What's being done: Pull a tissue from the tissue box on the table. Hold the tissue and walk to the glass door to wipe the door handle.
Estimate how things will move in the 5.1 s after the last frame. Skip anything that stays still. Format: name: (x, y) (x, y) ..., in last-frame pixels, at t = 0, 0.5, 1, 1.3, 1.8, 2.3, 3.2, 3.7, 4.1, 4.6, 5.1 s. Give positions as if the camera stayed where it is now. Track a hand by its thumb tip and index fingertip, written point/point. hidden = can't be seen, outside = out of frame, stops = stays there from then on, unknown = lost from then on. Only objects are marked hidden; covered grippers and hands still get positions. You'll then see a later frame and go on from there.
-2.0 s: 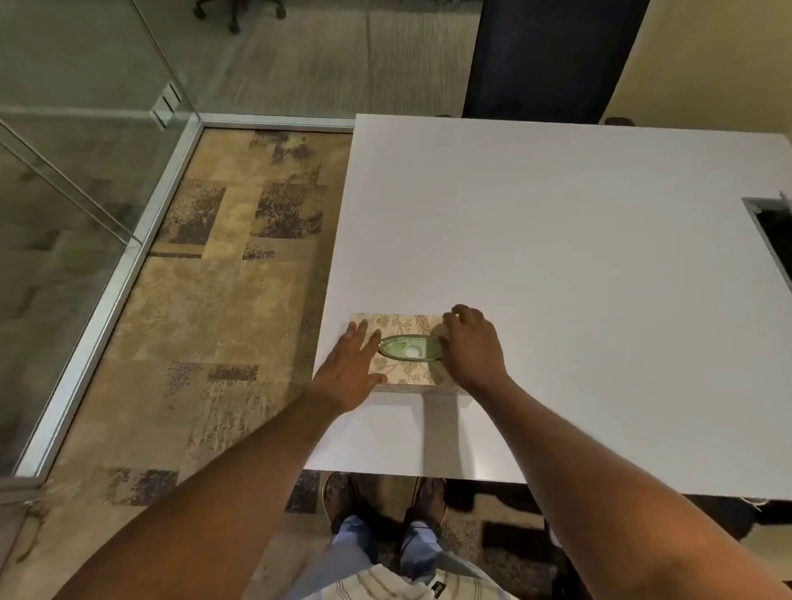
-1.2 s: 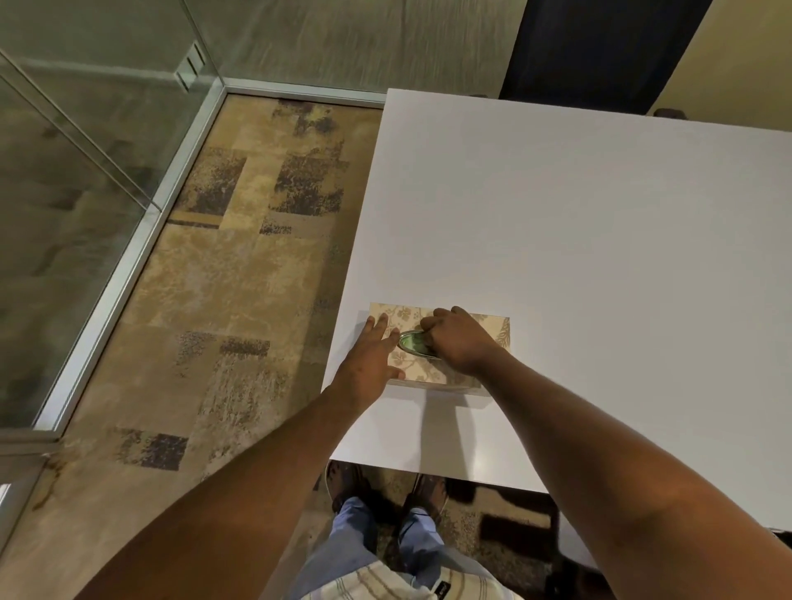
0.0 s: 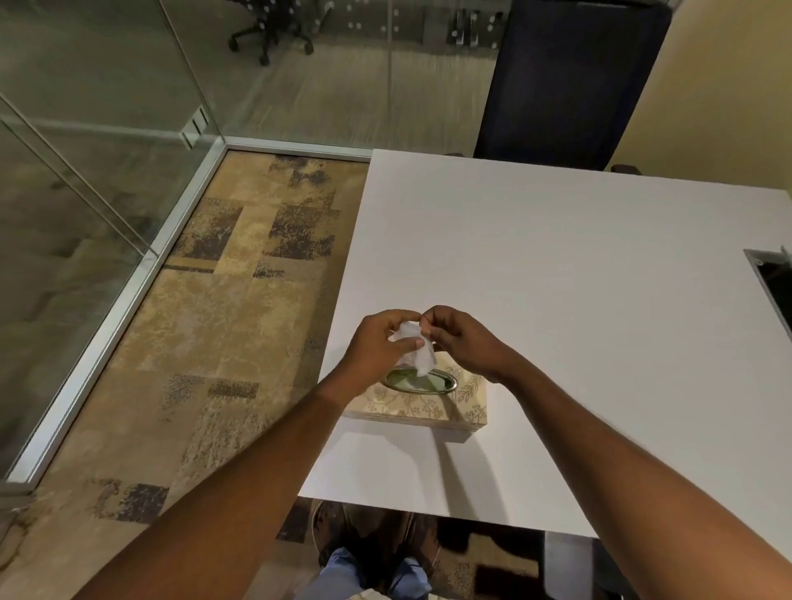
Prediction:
white tissue: (415, 348) (390, 336) (264, 334) (87, 376) outside outside outside outside outside outside outside
left hand: (422, 340)/(423, 316) (384, 305)/(385, 299) (257, 320)/(263, 316) (55, 349)/(74, 357) outside outside outside unknown
right hand: (423, 329)/(422, 339) (410, 328)/(401, 313) (261, 290)/(253, 301) (67, 338)/(87, 344) outside outside outside unknown

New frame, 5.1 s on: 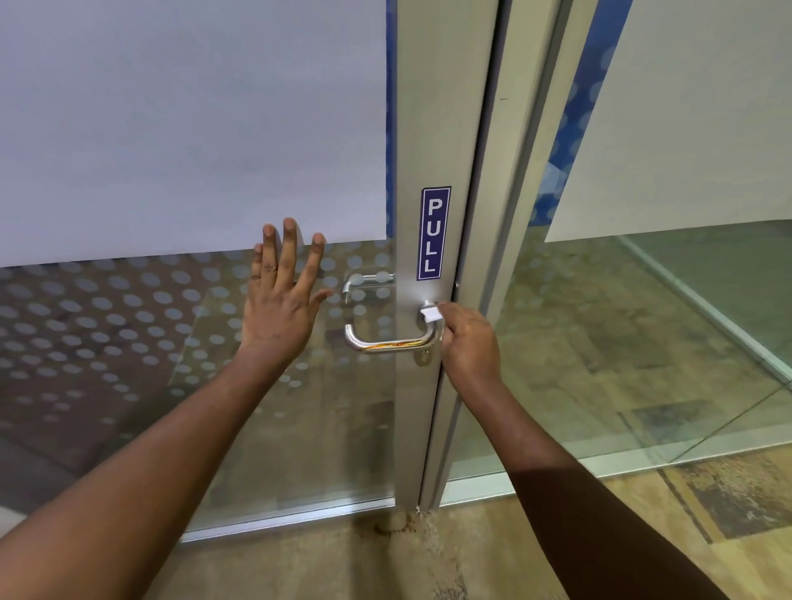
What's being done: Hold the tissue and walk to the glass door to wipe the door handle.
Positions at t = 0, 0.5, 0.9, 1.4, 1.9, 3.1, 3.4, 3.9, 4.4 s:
white tissue: (432, 314) (422, 323) (422, 334) (419, 335) (413, 340) (372, 344) (357, 345) (339, 346) (377, 339)
right hand: (447, 324)/(433, 306) (438, 334)/(424, 320) (436, 355)/(417, 325) (435, 342)/(422, 326) (434, 350)/(421, 334) (404, 353)/(381, 333) (393, 354)/(366, 334) (369, 354)/(348, 338) (348, 358)/(339, 342)

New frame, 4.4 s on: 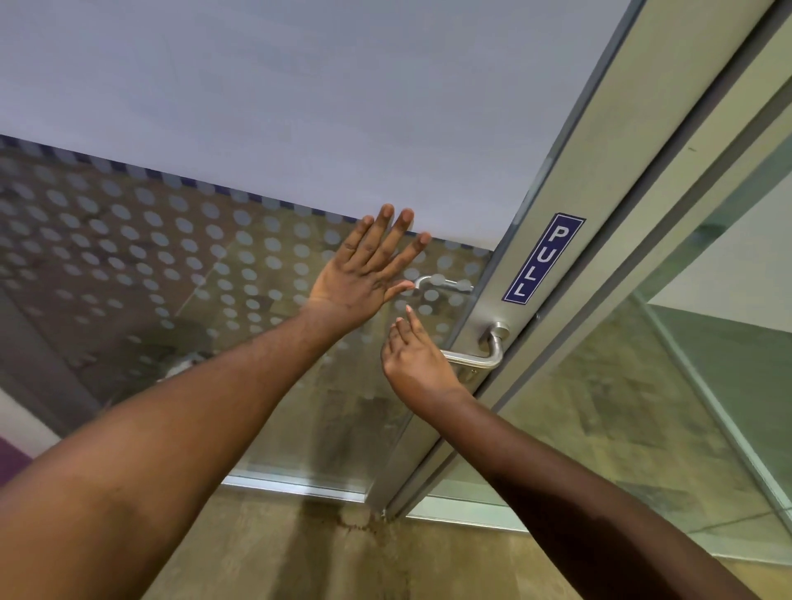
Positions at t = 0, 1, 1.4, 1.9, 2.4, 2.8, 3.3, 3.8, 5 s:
white tissue: (446, 346) (532, 357) (526, 345) (515, 345) (535, 360) (525, 358) (509, 350) (500, 361) (399, 338)
right hand: (405, 355)/(400, 336) (546, 359)/(537, 341) (542, 344)/(527, 336) (528, 345)/(518, 330) (534, 377)/(542, 355) (541, 360)/(528, 341) (524, 350)/(509, 332) (517, 364)/(502, 344) (414, 338)/(411, 331)

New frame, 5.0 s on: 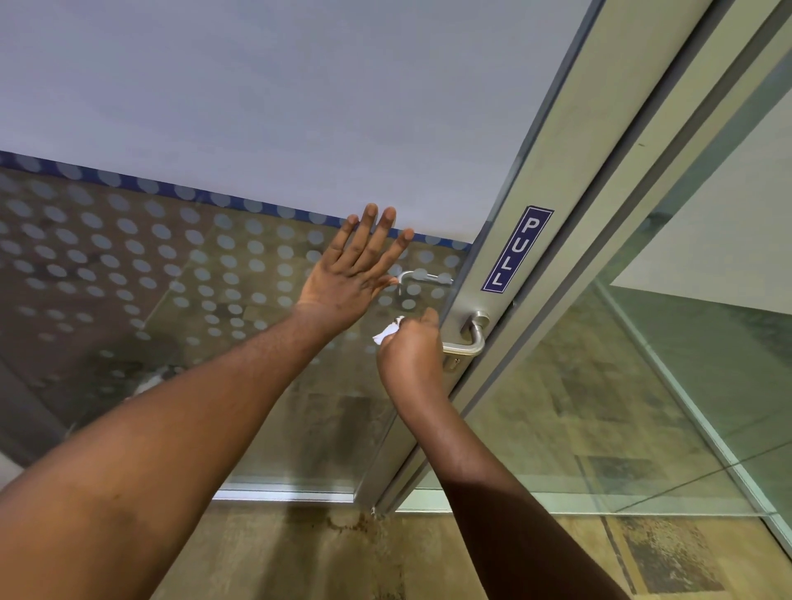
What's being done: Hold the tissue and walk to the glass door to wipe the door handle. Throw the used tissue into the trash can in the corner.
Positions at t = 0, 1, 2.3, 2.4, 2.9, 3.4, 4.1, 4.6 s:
white tissue: (387, 332) (388, 353) (359, 370) (349, 369) (259, 383) (207, 379) outside outside
left hand: (398, 273)/(402, 224) (366, 345)/(381, 338) (364, 380)/(360, 362) (357, 390)/(348, 363) (256, 384)/(249, 378) (200, 382)/(173, 380) outside outside
right hand: (402, 331)/(398, 324) (393, 362)/(401, 345) (368, 368)/(390, 363) (360, 365)/(384, 362) (275, 361)/(294, 375) (221, 400)/(218, 369) outside outside

